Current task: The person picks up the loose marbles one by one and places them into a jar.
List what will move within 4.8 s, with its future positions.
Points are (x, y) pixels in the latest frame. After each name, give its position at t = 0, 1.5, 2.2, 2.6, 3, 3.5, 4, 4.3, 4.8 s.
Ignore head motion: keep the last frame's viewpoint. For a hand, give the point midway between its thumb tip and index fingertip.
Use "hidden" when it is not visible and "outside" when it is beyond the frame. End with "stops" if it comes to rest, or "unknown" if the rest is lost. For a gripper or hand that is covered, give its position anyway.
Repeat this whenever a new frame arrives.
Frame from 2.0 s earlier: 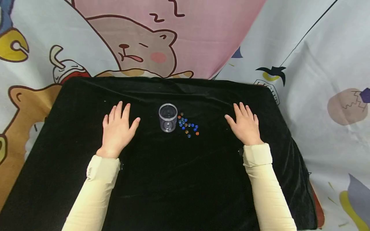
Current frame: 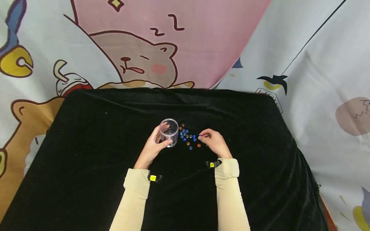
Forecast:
blue marble: (199, 136) (201, 137) (198, 130) (196, 120) (189, 118) (181, 121) (176, 124) stops
right hand: (204, 137) (204, 137) (202, 129) (199, 120) (192, 119) (184, 120) (179, 124) stops

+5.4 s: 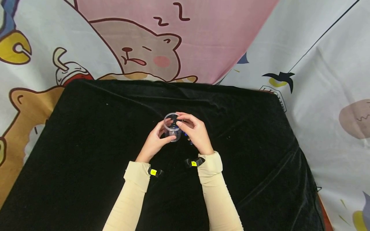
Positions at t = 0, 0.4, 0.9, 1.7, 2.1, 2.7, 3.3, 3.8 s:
right hand: (182, 120) (188, 115) (198, 114) (207, 118) (204, 123) (201, 129) (198, 131) (198, 133)

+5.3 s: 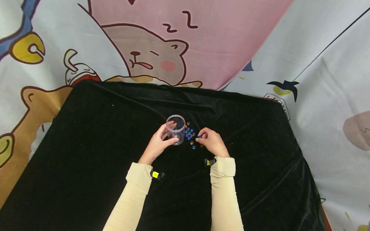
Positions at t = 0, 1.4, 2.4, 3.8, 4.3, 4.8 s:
blue marble: (199, 137) (197, 129) (191, 120) hidden hidden hidden
right hand: (202, 138) (202, 130) (194, 119) (187, 121) (187, 121) (192, 120)

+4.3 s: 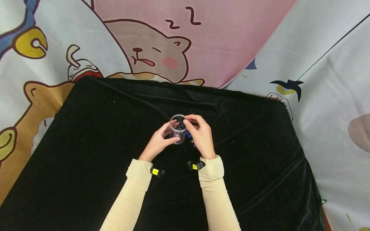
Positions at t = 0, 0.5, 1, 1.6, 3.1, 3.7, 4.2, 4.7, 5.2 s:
amber marble: (202, 144) (202, 144) (202, 144) (202, 144) (202, 144) (199, 142) (199, 131) (193, 122) (188, 117)
right hand: (189, 119) (194, 118) (196, 118) (199, 124) (206, 140) (203, 143) (203, 132) (197, 122) (191, 118)

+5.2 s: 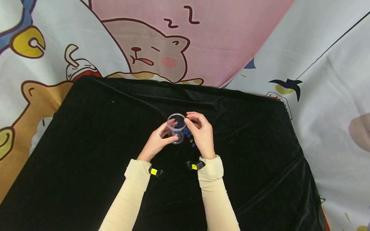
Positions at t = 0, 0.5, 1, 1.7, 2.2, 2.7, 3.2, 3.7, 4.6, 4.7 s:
right hand: (191, 117) (187, 119) (187, 119) (187, 119) (192, 117) (207, 116) (204, 120) (199, 127) (200, 133) (200, 134)

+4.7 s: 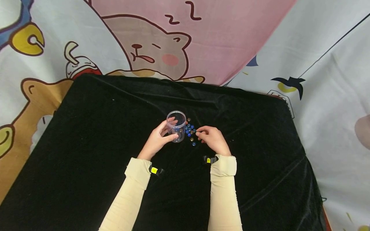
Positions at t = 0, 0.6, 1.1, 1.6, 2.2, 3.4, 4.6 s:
blue marble: (198, 133) (200, 134) (200, 130) (198, 122) (190, 117) hidden hidden
right hand: (201, 133) (202, 135) (204, 132) (201, 123) (194, 116) (189, 116) (189, 116)

